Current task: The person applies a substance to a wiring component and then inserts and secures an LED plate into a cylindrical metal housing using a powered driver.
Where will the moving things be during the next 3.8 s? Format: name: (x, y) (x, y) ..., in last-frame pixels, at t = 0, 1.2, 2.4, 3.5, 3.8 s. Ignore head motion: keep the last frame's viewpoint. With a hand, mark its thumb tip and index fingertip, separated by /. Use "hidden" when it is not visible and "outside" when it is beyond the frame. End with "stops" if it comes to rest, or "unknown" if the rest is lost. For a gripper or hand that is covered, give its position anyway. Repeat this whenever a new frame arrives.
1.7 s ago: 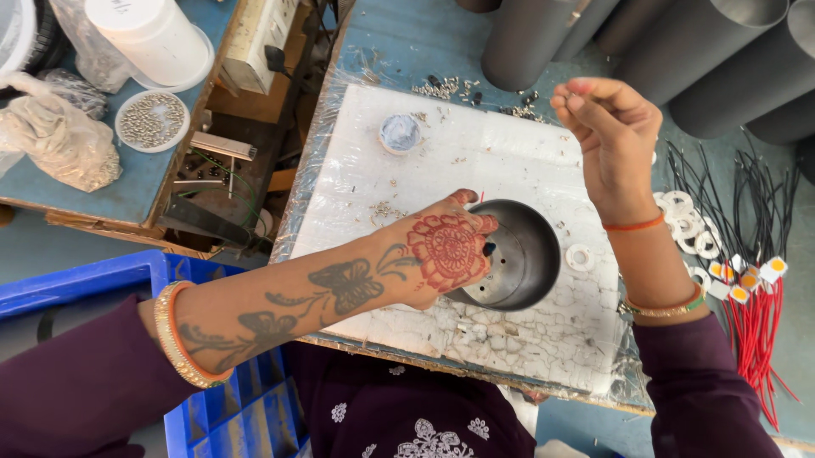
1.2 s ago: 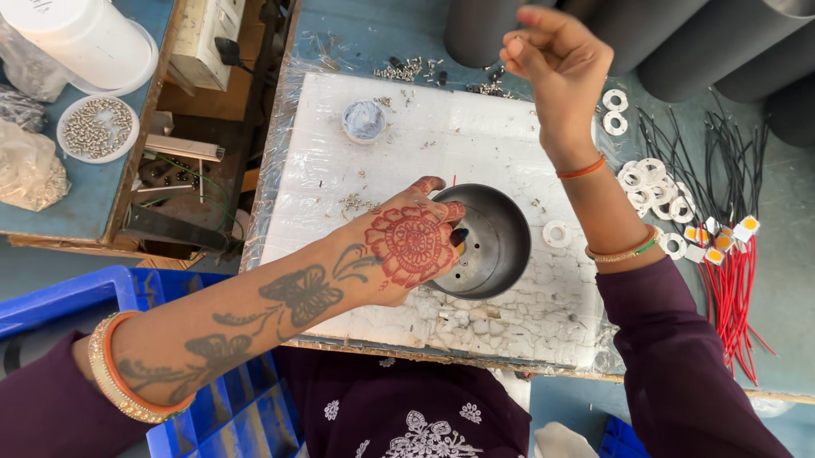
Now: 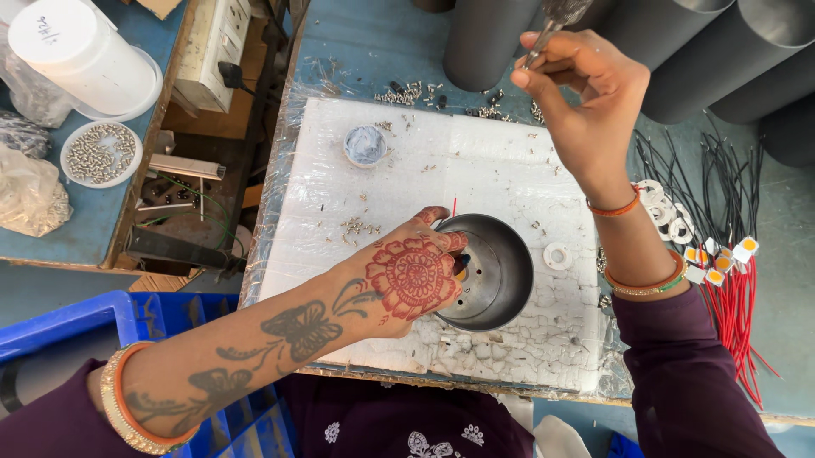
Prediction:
green electric screwdriver: (560, 13) outside (671, 220) (634, 238) (639, 240)
small silver screw: (523, 67) (554, 74) hidden hidden hidden
left hand: (434, 289)/(460, 267) (439, 294)/(447, 272) (440, 290)/(439, 289) stops
right hand: (523, 72)/(529, 58) outside outside/(614, 233) (812, 335)/(552, 256) (746, 321)/(527, 252)

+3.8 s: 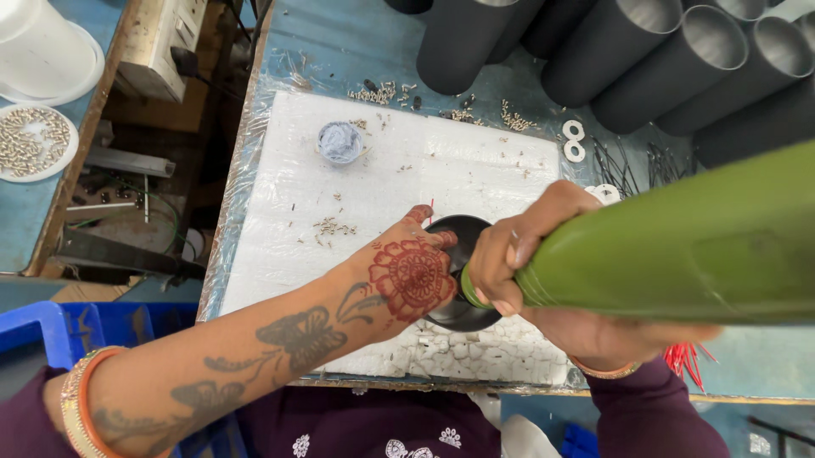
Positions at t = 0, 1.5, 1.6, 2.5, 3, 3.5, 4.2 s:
green electric screwdriver: (656, 252) (669, 198) (671, 191) (676, 49) (678, 53) (699, 46) (730, 160)
small silver screw: hidden hidden (380, 213) (400, 212) (410, 216) (420, 220) (479, 268)
left hand: (433, 300)/(429, 299) (365, 221)/(365, 215) (372, 217)/(370, 209) (382, 205)/(400, 228) (397, 210)/(413, 224) (406, 211)/(425, 212) (471, 336)/(445, 329)
right hand: (752, 327)/(532, 262) outside/(787, 149) outside/(803, 129) outside/(622, 72) outside/(619, 82) outside/(651, 76) outside/(682, 179)

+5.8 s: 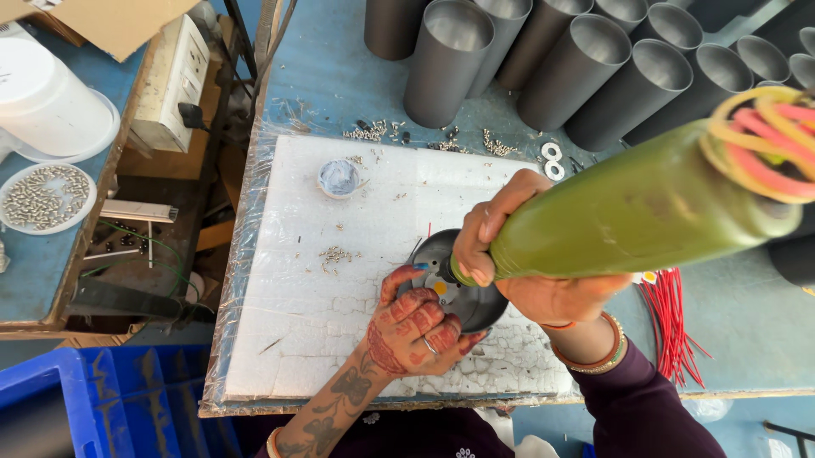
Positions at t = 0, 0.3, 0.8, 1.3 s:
green electric screwdriver: (618, 214) (615, 162) (688, 201) (660, 231)
dark cylindrical metal housing: (457, 282) (457, 284) (452, 289) (456, 310)
left hand: (475, 328)/(449, 329) (473, 335)/(451, 295) (480, 339)/(431, 279) (477, 349)/(415, 268)
right hand: (643, 253)/(496, 231) (661, 225)/(507, 201) outside/(680, 202) (753, 187)/(725, 188)

